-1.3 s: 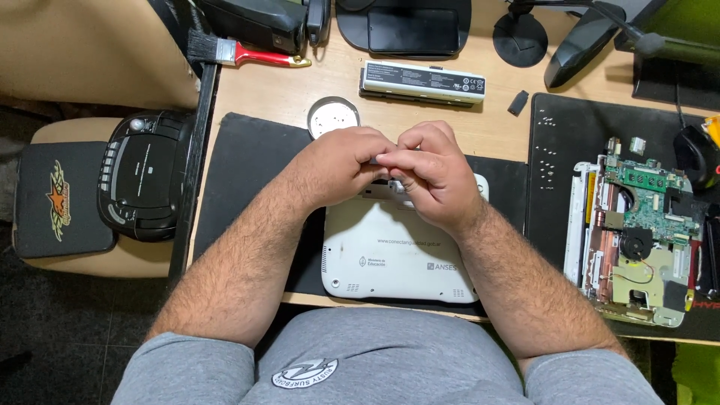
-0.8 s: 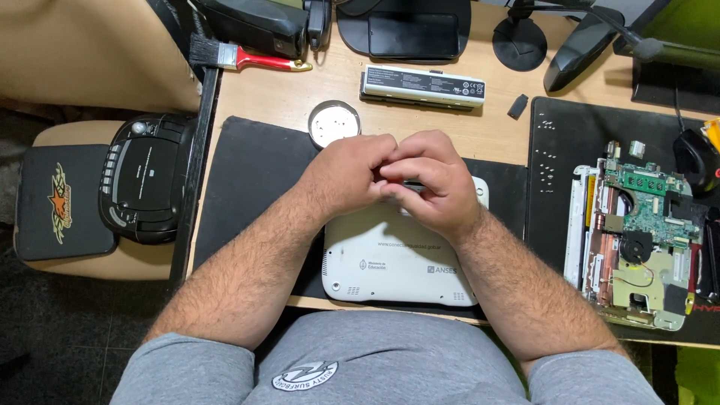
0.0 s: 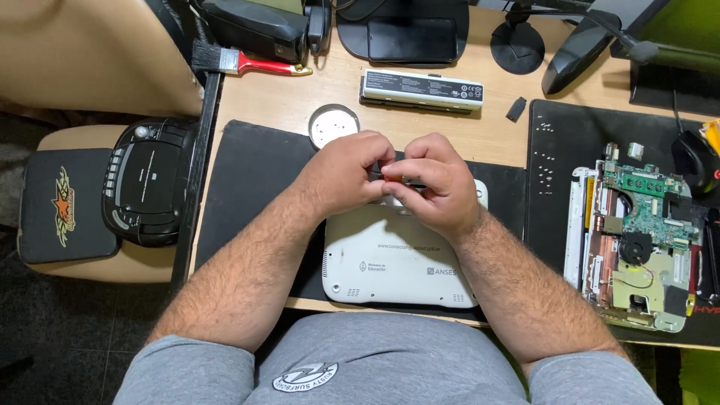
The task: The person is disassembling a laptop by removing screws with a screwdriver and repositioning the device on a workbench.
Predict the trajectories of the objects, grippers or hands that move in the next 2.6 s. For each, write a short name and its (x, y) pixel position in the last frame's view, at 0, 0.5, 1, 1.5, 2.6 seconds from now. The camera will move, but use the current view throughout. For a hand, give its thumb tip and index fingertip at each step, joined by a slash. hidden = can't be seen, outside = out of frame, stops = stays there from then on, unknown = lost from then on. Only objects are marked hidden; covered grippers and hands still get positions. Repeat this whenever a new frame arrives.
right hand: (387, 181)/(388, 168) (385, 186)/(386, 162) (384, 186)/(384, 165) (381, 187)/(387, 158) (383, 178)/(385, 153)

